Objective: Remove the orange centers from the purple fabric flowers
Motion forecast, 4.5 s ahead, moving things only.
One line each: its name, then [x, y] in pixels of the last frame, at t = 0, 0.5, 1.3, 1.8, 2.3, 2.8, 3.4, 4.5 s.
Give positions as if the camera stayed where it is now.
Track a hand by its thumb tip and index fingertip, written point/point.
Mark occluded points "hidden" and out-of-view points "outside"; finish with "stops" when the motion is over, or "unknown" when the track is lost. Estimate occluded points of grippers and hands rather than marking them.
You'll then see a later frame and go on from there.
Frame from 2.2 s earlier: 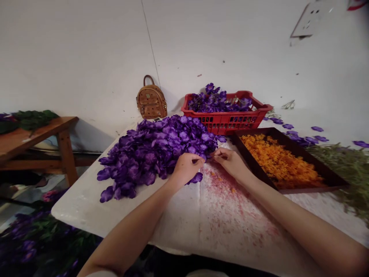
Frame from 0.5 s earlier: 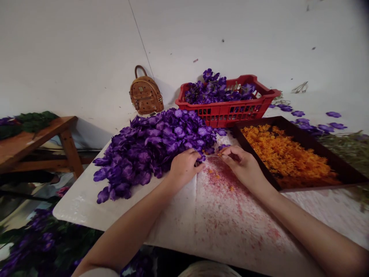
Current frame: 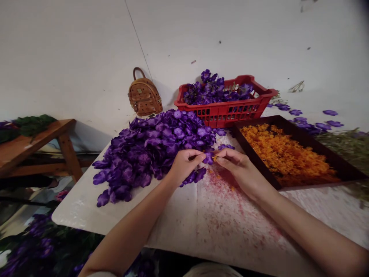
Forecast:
purple fabric flower sprig: [197, 172] [204, 176] [206, 171] [184, 158] [198, 154] [185, 140] [186, 153] [204, 165]
small orange flower center: [214, 158] [214, 159] [214, 161] [223, 149] [226, 148] [228, 149] [225, 153] [223, 152]
left hand: [206, 155]/[206, 161] [208, 154]/[205, 167] [210, 155]/[206, 163] [186, 132]/[185, 133] [202, 135]/[204, 134] [191, 126]/[186, 123] [193, 132]/[196, 134] [208, 150]/[209, 151]
right hand: [216, 157]/[219, 164] [214, 159]/[216, 165] [215, 160]/[217, 167] [224, 148]/[226, 153] [229, 148]/[229, 152] [230, 148]/[231, 154] [226, 152]/[230, 158] [224, 151]/[227, 156]

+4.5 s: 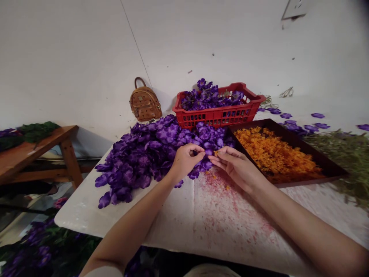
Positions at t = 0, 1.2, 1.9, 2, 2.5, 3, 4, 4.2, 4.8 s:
purple fabric flower sprig: [200, 166] [205, 171] [205, 171] [205, 171] [207, 172] [207, 172] [208, 174] [206, 174] [204, 174]
small orange flower center: [216, 153] [212, 158] [213, 159] [214, 159] hidden hidden hidden [212, 157] [209, 156]
left hand: [204, 152]/[205, 153] [211, 160]/[208, 162] [209, 158]/[208, 159] [209, 158]/[208, 159] [210, 160]/[210, 161] [210, 158]/[210, 160] [213, 159]/[212, 163] [215, 156]/[209, 164] [213, 158]/[208, 165]
right hand: [217, 151]/[221, 157] [212, 158]/[216, 164] [214, 158]/[220, 165] [214, 158]/[220, 165] [215, 159]/[220, 166] [215, 160]/[220, 167] [215, 155]/[219, 162] [214, 156]/[216, 160] [212, 161]/[214, 161]

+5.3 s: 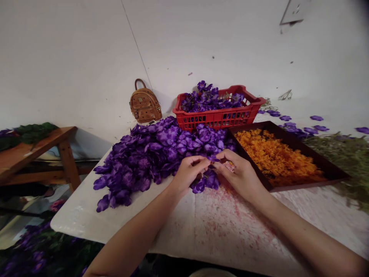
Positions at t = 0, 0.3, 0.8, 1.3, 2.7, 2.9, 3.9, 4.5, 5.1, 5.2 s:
purple fabric flower sprig: [205, 176] [204, 171] [207, 176] [208, 174] [208, 174] [209, 175] [159, 189] [164, 182] [190, 186] [195, 185]
left hand: [214, 160]/[209, 168] [210, 157]/[207, 160] [215, 161]/[211, 169] [216, 161]/[215, 159] [211, 159]/[213, 161] [214, 163]/[215, 164] [166, 174]/[170, 172] [168, 167]/[171, 166] [192, 168]/[196, 172] [199, 171]/[198, 174]
right hand: [214, 163]/[215, 162] [221, 157]/[221, 158] [216, 160]/[218, 165] [218, 159]/[222, 166] [218, 159]/[222, 166] [217, 161]/[221, 168] [208, 177]/[213, 184] [210, 168]/[216, 174] [205, 172]/[212, 177] [207, 171]/[212, 177]

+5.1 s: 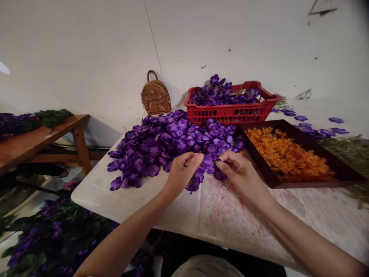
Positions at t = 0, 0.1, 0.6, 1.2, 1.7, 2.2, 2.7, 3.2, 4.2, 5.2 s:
purple fabric flower sprig: [199, 174] [204, 174] [200, 181] [205, 173] [209, 171] [209, 172] [210, 176] [212, 172] [212, 169] [214, 176]
left hand: [202, 157]/[205, 162] [208, 161]/[207, 165] [209, 168]/[208, 173] [215, 156]/[212, 166] [213, 156]/[208, 166] [214, 161]/[213, 165] [218, 162]/[216, 165] [215, 161]/[217, 162] [214, 157]/[213, 154] [217, 160]/[215, 164]
right hand: [215, 162]/[221, 167] [217, 161]/[221, 167] [219, 157]/[225, 164] [219, 161]/[218, 167] [221, 157]/[227, 165] [221, 157]/[226, 164] [221, 159]/[224, 166] [220, 159]/[226, 166] [227, 156]/[230, 163] [221, 158]/[228, 168]

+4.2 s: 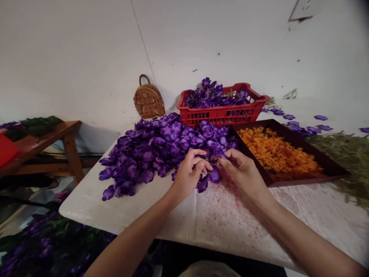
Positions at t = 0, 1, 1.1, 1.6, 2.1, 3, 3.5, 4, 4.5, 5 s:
purple fabric flower sprig: [206, 172] [208, 179] [208, 180] [206, 178] [206, 177] [211, 167] [206, 161] [200, 165] [207, 158] [206, 159]
left hand: [207, 160]/[206, 157] [211, 163]/[209, 167] [211, 163]/[210, 168] [210, 167]/[212, 172] [210, 165]/[213, 170] [210, 164]/[205, 161] [202, 160]/[198, 155] [199, 157]/[195, 157] stops
right hand: [220, 158]/[223, 165] [214, 161]/[222, 170] [214, 160]/[222, 170] [211, 163]/[223, 171] [209, 164]/[223, 172] [213, 156]/[217, 162] [208, 167]/[209, 160] [211, 165]/[214, 164] [215, 159]/[218, 160] [216, 157]/[219, 157]

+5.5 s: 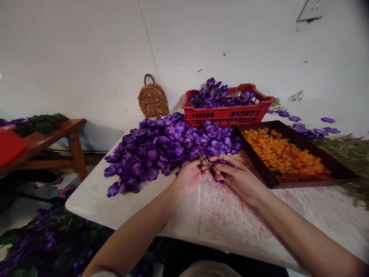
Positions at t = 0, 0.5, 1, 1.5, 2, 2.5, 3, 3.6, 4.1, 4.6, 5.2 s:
purple fabric flower sprig: [209, 162] [215, 164] [210, 163] [205, 162] [210, 164] [213, 171] [214, 168] [222, 166] [205, 179] [210, 167] [208, 180]
left hand: [206, 160]/[204, 160] [212, 162]/[209, 166] [216, 164]/[216, 165] [213, 163]/[207, 163] [211, 159]/[207, 162] [209, 173]/[215, 171] [208, 170]/[220, 167] [208, 162]/[215, 159] [216, 155]/[211, 160] [212, 156]/[215, 161] [217, 169]/[220, 173]
right hand: [214, 165]/[215, 163] [220, 160]/[224, 167] [217, 161]/[217, 165] [216, 159]/[215, 158] [221, 161]/[221, 160] [218, 159]/[220, 169] [216, 162]/[217, 158] [224, 161]/[222, 161] [205, 195]/[200, 194] [239, 172]/[234, 165] [242, 172]/[236, 168]

